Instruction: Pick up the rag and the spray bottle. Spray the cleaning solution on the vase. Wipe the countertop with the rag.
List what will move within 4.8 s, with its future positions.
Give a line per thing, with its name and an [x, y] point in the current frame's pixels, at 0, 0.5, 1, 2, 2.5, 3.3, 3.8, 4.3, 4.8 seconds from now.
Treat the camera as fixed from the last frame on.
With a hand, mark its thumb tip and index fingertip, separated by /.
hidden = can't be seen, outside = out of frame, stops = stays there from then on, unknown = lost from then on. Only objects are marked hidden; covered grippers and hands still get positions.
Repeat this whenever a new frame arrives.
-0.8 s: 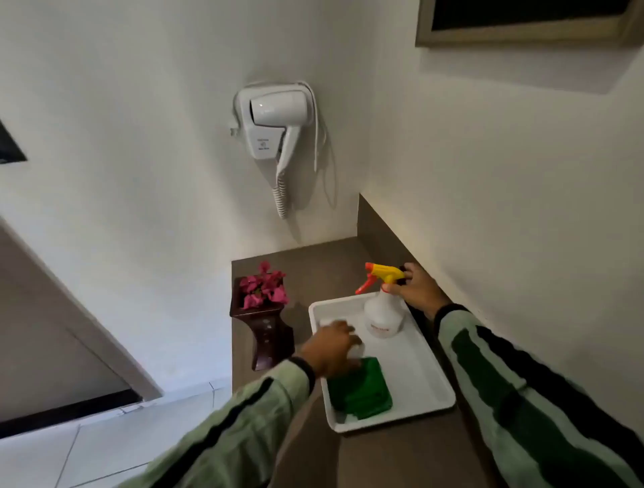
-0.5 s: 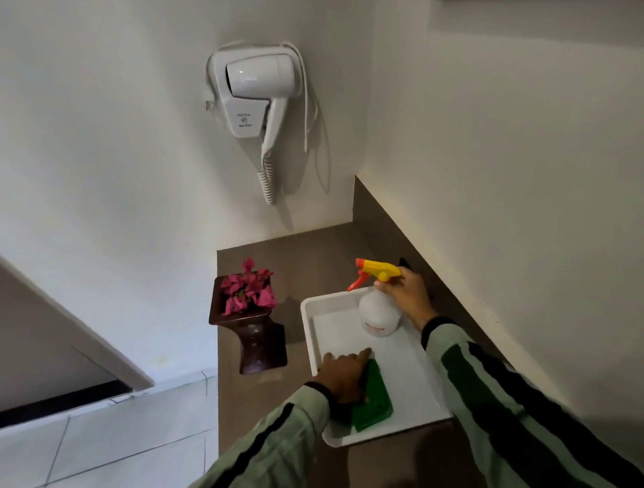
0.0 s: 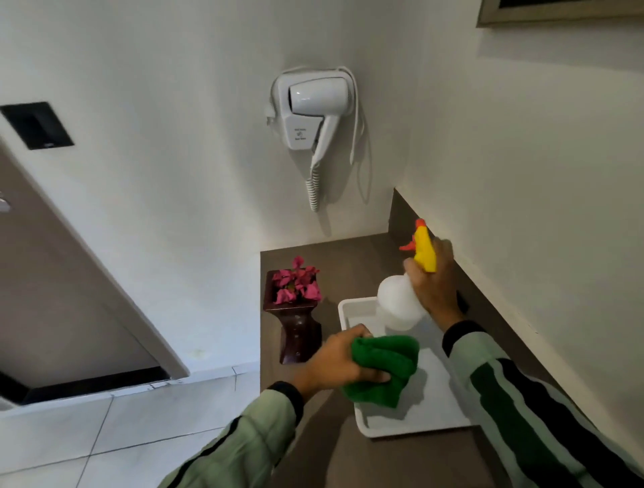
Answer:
white spray bottle with yellow and orange trigger: [406, 288] [364, 335] [370, 367] [421, 331] stops
folded green rag: [383, 369] [221, 397] [199, 389] [245, 393] [262, 389] [302, 342] [299, 340] [294, 354] [298, 347]
left hand: [384, 376]/[370, 352] [232, 386]/[218, 370] [199, 369]/[196, 359] [245, 370]/[244, 361] [266, 373]/[274, 356] [269, 306]/[268, 269] stops
right hand: [406, 259]/[415, 258] [343, 334]/[348, 330] [345, 358]/[350, 356] [422, 308]/[431, 294] [279, 381]/[292, 349] [303, 359]/[317, 325] [290, 368]/[287, 328] [303, 383]/[292, 342] [297, 375]/[284, 337]

